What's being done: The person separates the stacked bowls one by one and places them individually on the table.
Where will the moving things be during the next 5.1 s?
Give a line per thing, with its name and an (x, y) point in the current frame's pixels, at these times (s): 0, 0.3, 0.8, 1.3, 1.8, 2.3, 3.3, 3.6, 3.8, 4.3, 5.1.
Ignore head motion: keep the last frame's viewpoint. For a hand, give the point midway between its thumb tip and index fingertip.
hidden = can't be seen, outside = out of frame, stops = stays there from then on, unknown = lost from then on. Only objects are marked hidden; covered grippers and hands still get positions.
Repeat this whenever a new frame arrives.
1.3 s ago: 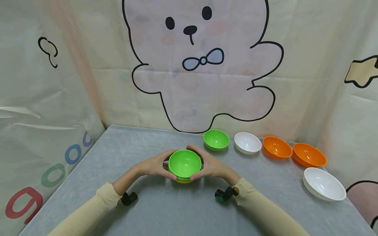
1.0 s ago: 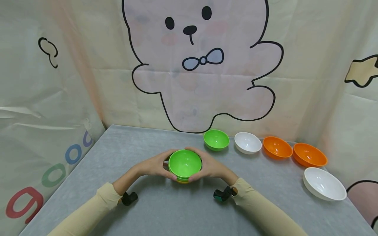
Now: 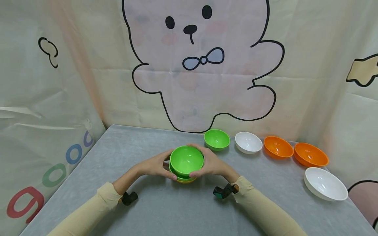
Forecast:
green plastic bowl: (187, 161) (193, 155) (213, 152) (224, 156) (234, 157) (242, 162) (265, 168) (271, 170) (275, 171) (280, 173) (283, 173)
right hand: (190, 160) (196, 155) (216, 152) (227, 155) (237, 158) (246, 161) (269, 169) (276, 170) (280, 170) (285, 171) (288, 172)

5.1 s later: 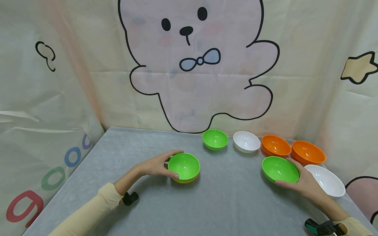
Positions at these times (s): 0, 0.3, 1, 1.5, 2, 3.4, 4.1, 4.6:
right hand: (285, 170) (286, 170) (286, 168) (287, 165) (288, 159) (232, 147) (211, 150) (199, 160)

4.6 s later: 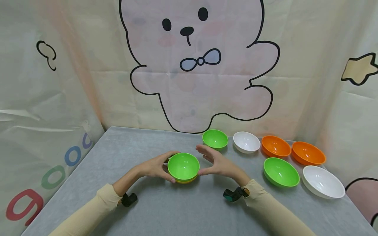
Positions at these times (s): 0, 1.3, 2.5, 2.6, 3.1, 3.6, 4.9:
green plastic bowl: (184, 167) (183, 167) (196, 156) (198, 156) (205, 156) (215, 159) (233, 163)
right hand: (199, 160) (189, 167) (201, 156) (203, 156) (211, 156) (221, 158) (239, 163)

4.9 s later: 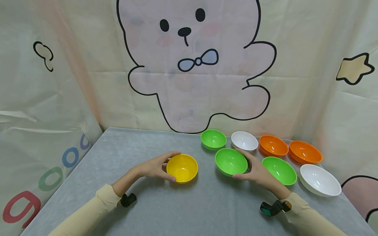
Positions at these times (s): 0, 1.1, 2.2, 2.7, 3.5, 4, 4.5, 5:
green plastic bowl: (231, 163) (240, 166) stops
yellow plastic bowl: (182, 168) (182, 168) (182, 168) (182, 168) (183, 167) (183, 163) (187, 160) (191, 160)
left hand: (181, 166) (181, 166) (181, 166) (182, 167) (183, 168) (184, 165) (189, 160) (194, 160)
right hand: (237, 163) (246, 165) stops

